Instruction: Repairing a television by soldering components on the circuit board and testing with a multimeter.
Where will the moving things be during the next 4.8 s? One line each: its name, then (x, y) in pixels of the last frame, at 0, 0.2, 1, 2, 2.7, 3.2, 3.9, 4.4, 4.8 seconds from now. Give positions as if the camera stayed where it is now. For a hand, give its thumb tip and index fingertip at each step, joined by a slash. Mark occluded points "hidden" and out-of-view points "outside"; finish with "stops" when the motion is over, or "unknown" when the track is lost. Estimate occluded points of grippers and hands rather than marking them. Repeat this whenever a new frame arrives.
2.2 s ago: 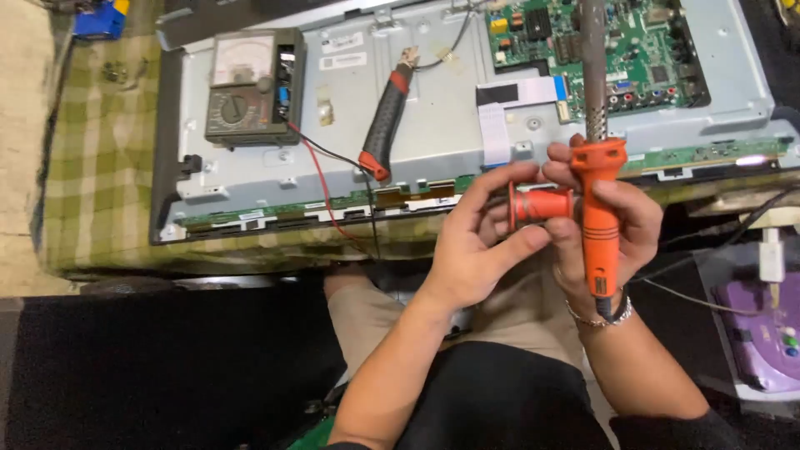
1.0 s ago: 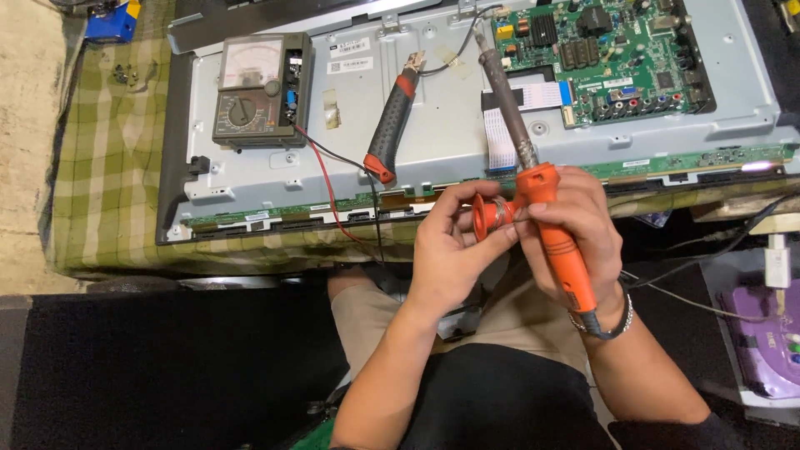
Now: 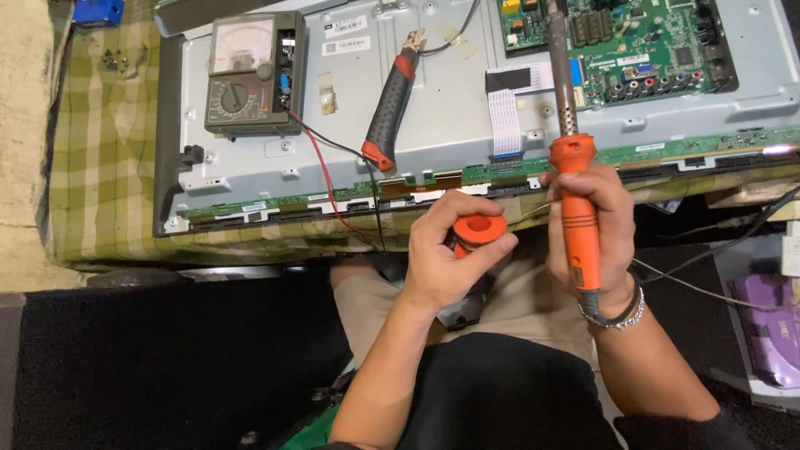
orange soldering iron: (571, 154) (567, 156) (610, 182) (596, 152) (589, 147) (590, 148) stops
red solder wire spool: (479, 234) (476, 233) (444, 197) (447, 196) (450, 193) (453, 192) (441, 80) (433, 79) (433, 79)
red and black utility knife: (391, 103) (391, 103) (391, 103) (391, 103) (391, 103) (391, 103) (397, 93) (400, 87) (365, 82)
left hand: (516, 240)/(496, 208) (494, 214)/(492, 203) (451, 187)/(454, 182) (451, 188)/(457, 184) (456, 186)/(459, 182) (458, 185)/(459, 180) (454, 92)/(421, 28) (405, 104)/(382, 66) (378, 109)/(350, 60)
right hand: (555, 196)/(565, 177) (550, 196)/(562, 177) (637, 176)/(628, 166) (614, 131)/(612, 132) (604, 128)/(604, 126) (600, 130)/(600, 129) (617, 134)/(611, 127) stops

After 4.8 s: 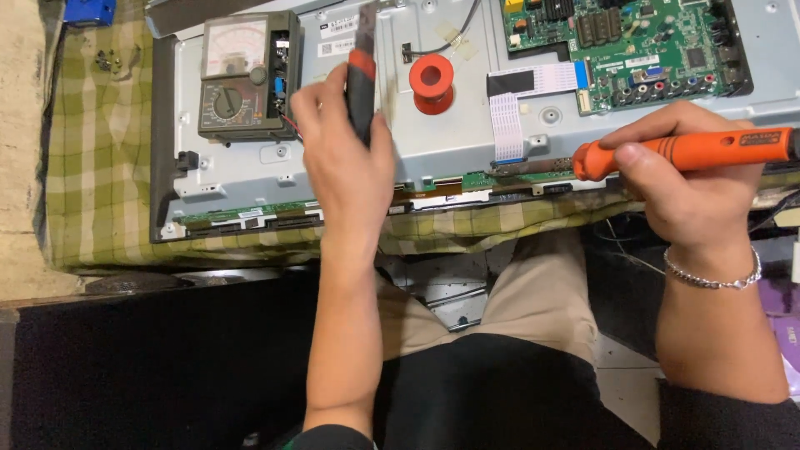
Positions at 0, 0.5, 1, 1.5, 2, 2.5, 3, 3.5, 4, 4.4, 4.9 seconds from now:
orange soldering iron: (601, 160) (599, 160) (600, 160) (598, 160) (601, 157) (599, 164) (599, 169) (601, 169) (642, 153) (665, 152) (732, 136)
red and black utility knife: (360, 90) (417, 213) (419, 205) (418, 200) (419, 200) (418, 200) (417, 200) (421, 200) (418, 198) (396, 155) (349, 126)
left hand: (374, 117)/(344, 67) (440, 223)/(441, 192) (437, 213)/(445, 181) (437, 205)/(446, 177) (440, 207)/(448, 176) (441, 209)/(447, 177) (443, 209)/(447, 176) (447, 210)/(449, 178) (436, 204)/(434, 168) (407, 167)/(390, 158) (363, 134)/(340, 124)
right hand: (620, 144)/(617, 139) (617, 142)/(616, 136) (618, 142)/(616, 135) (617, 142)/(613, 133) (618, 140)/(617, 134) (612, 153)/(608, 142) (613, 167)/(609, 156) (610, 163)/(607, 153) (676, 148)/(664, 131) (711, 154)/(690, 132) outside/(765, 117)

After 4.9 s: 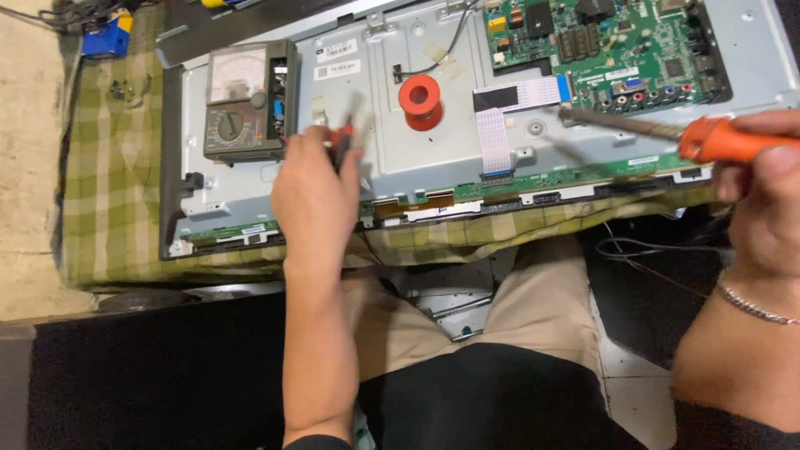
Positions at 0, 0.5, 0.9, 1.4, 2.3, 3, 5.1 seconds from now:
orange soldering iron: (709, 140) (783, 153) (673, 210) (551, 222) (537, 280) (535, 282) hidden
red solder wire spool: (420, 101) (420, 101) (423, 92) (482, 288) (454, 222) (460, 217) (396, 92)
red and black utility knife: (340, 144) (345, 96) (344, 114) stops
left hand: (353, 150)/(332, 142) (351, 94)/(325, 71) (432, 105)/(421, 66) (496, 294)/(485, 266) (451, 200)/(454, 204) (459, 195)/(457, 200) (406, 164)/(376, 133)
right hand: (774, 152)/(741, 121) outside/(771, 170) (712, 267)/(714, 217) (529, 251)/(539, 248) (532, 318)/(527, 295) (531, 314)/(526, 293) unknown

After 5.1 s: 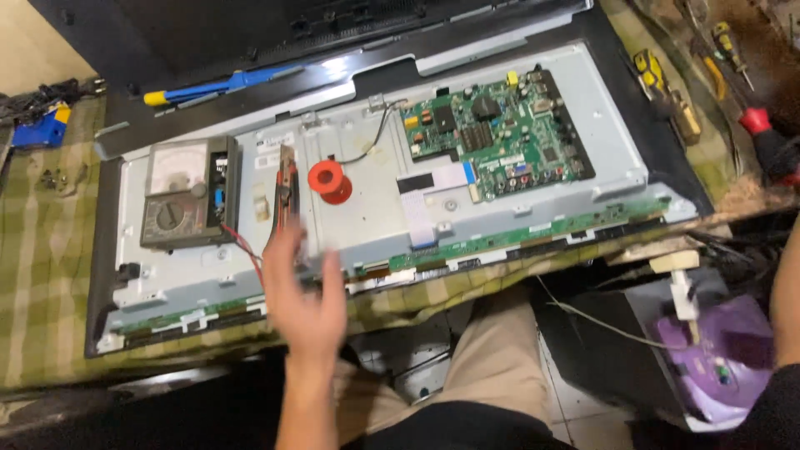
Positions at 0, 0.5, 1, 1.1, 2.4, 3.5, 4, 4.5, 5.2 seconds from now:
red multimeter probe: hidden hidden hidden (358, 320) outside (316, 261) (312, 254) (293, 254) (285, 259)
black multimeter probe: hidden hidden hidden hidden (369, 225) (384, 227) (380, 230) (370, 214) (351, 219)

